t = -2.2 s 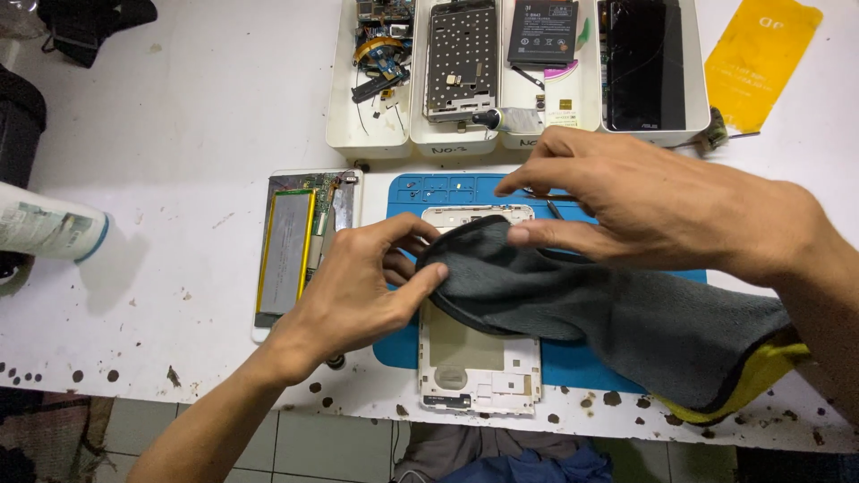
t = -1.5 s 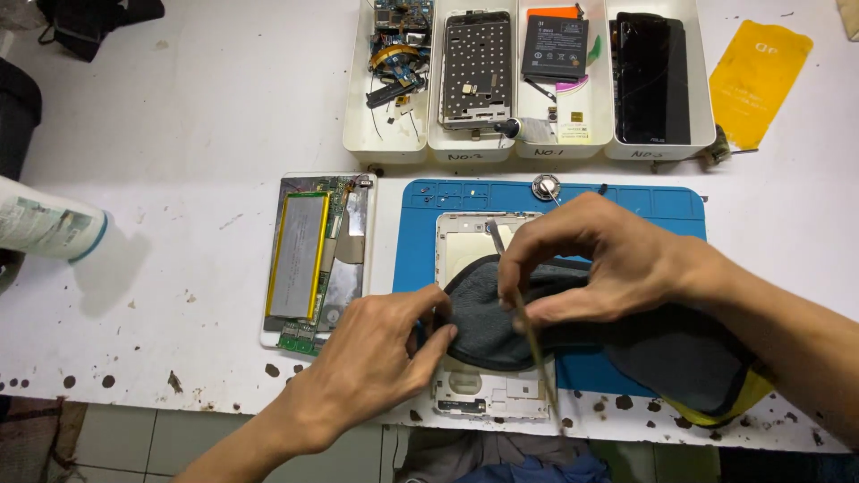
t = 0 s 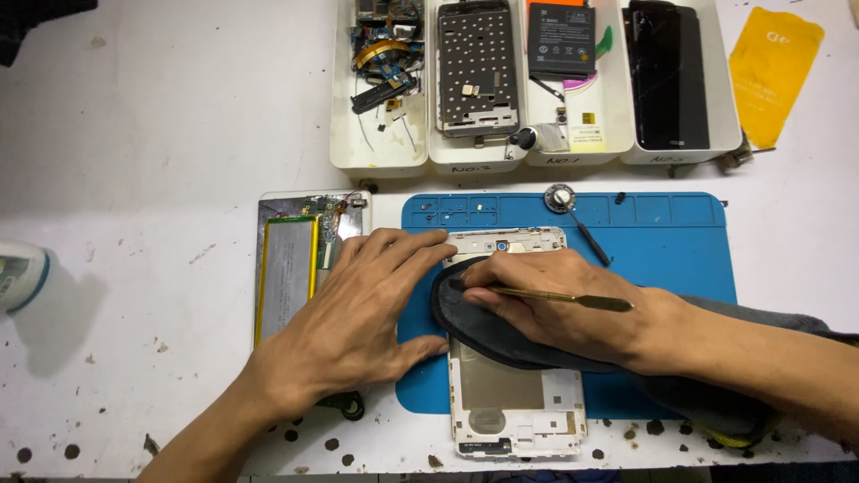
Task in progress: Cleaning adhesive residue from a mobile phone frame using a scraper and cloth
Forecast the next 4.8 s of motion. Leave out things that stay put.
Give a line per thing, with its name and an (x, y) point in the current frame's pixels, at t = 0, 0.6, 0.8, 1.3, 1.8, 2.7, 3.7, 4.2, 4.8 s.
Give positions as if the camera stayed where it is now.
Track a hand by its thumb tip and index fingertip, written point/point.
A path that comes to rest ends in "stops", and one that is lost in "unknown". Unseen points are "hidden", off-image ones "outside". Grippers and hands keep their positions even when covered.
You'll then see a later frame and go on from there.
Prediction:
grey and yellow cloth: (644, 376) (612, 333) (615, 330) (634, 330) (634, 330) (613, 333) (617, 345) (618, 344) (618, 321)
long metal scraper: (544, 295) (767, 250) (772, 226) (717, 237) (728, 243) hidden (729, 246) stops
small black-handled screwdriver: (588, 237) (588, 237) (588, 237) (588, 237) (588, 237) (615, 253) (553, 261) (554, 263) (606, 194)
round silver magnet: (560, 199) (560, 199) (560, 199) (560, 199) (560, 199) (577, 218) (536, 267) (536, 263) (559, 207)
left hand: (442, 348)/(454, 249) (440, 342)/(452, 284) (445, 340)/(456, 281) (437, 333)/(448, 289) (437, 328)/(443, 280) (467, 378)/(475, 347) (458, 362)/(467, 333) stops
right hand: (475, 303)/(475, 285) (627, 286)/(612, 263) (651, 265)/(637, 253) (735, 269)/(717, 231) (745, 266)/(724, 234) (615, 268)/(617, 252) (541, 294)/(526, 259) (544, 277)/(526, 251) (568, 203)/(565, 186)

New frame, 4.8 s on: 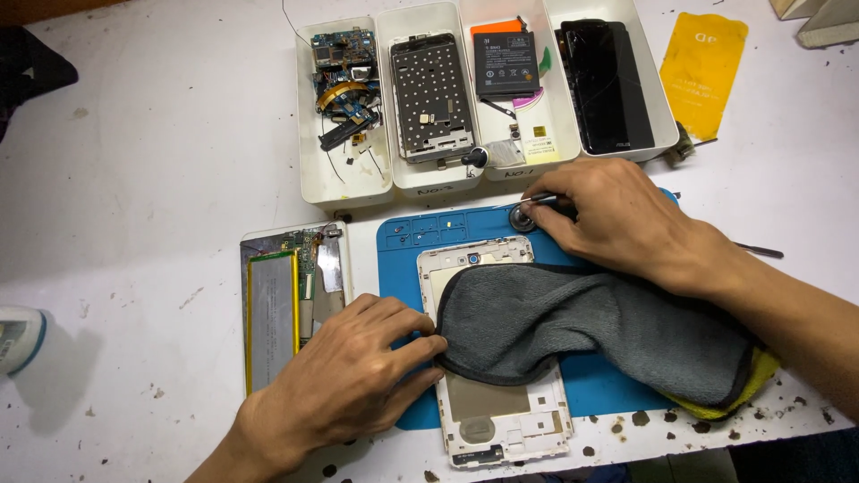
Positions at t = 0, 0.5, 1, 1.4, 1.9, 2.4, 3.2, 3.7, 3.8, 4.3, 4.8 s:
grey and yellow cloth: (597, 319) (635, 372) (631, 359) (644, 361) (646, 368) (628, 276) (616, 329) (622, 272) (619, 274) (634, 271) (625, 347)
small black-handled screwdriver: (557, 201) (464, 300) hidden hidden hidden hidden hidden hidden hidden hidden hidden
left hand: (443, 372)/(442, 346) (427, 324)/(433, 316) (441, 316)/(449, 305) (437, 304)/(442, 305) (429, 364)/(419, 266) stops
right hand: (528, 213)/(525, 197) (480, 307)/(471, 291) (467, 305)/(454, 295) (456, 327)/(441, 277) (449, 312)/(442, 293) (444, 299)/(447, 302) (437, 281)/(436, 275) (439, 298)/(445, 303) (435, 302)/(445, 305) (439, 304)/(442, 291) (443, 301)/(438, 287)

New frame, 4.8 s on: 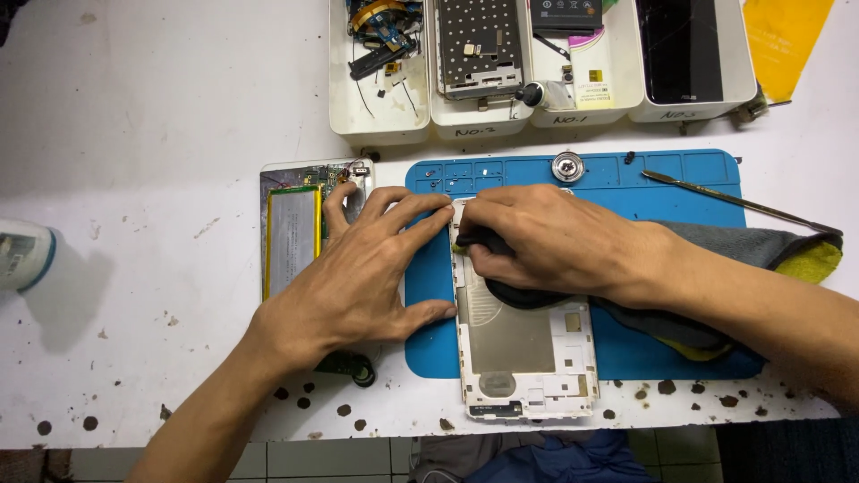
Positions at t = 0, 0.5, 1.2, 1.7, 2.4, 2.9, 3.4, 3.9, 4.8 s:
right hand: (475, 250)/(469, 236) (474, 250)/(468, 240) (475, 248)/(470, 236) (478, 243)/(471, 237) (482, 248)/(472, 241) (474, 223)/(470, 210) stops

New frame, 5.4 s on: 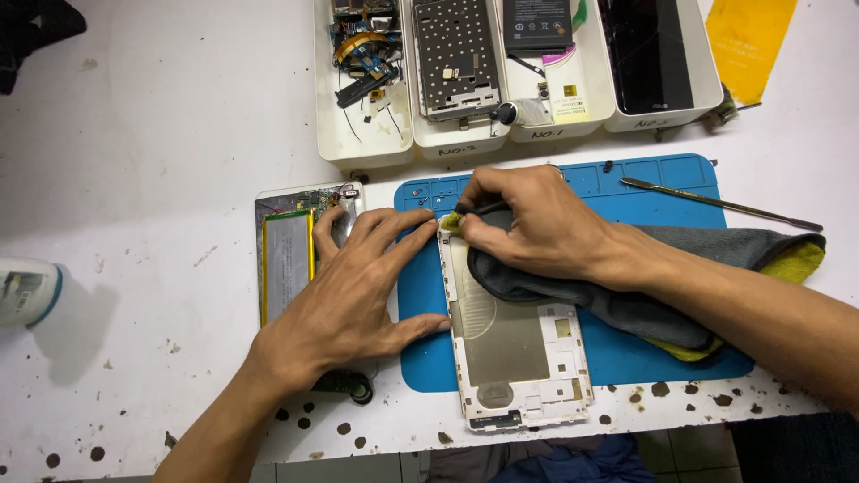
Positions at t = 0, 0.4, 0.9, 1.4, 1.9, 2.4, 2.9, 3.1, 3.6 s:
grey and yellow cloth: (631, 306) (636, 317) (639, 321) (635, 297) (638, 235) (630, 238) (626, 237) (631, 245) (630, 237)
right hand: (465, 219)/(464, 212) (460, 237)/(456, 229) (462, 240)/(465, 231) (486, 184)/(488, 196) (473, 259)/(458, 248) (463, 268)/(450, 255) (457, 259)/(448, 248) (467, 246)/(455, 237) (461, 261)/(448, 242)

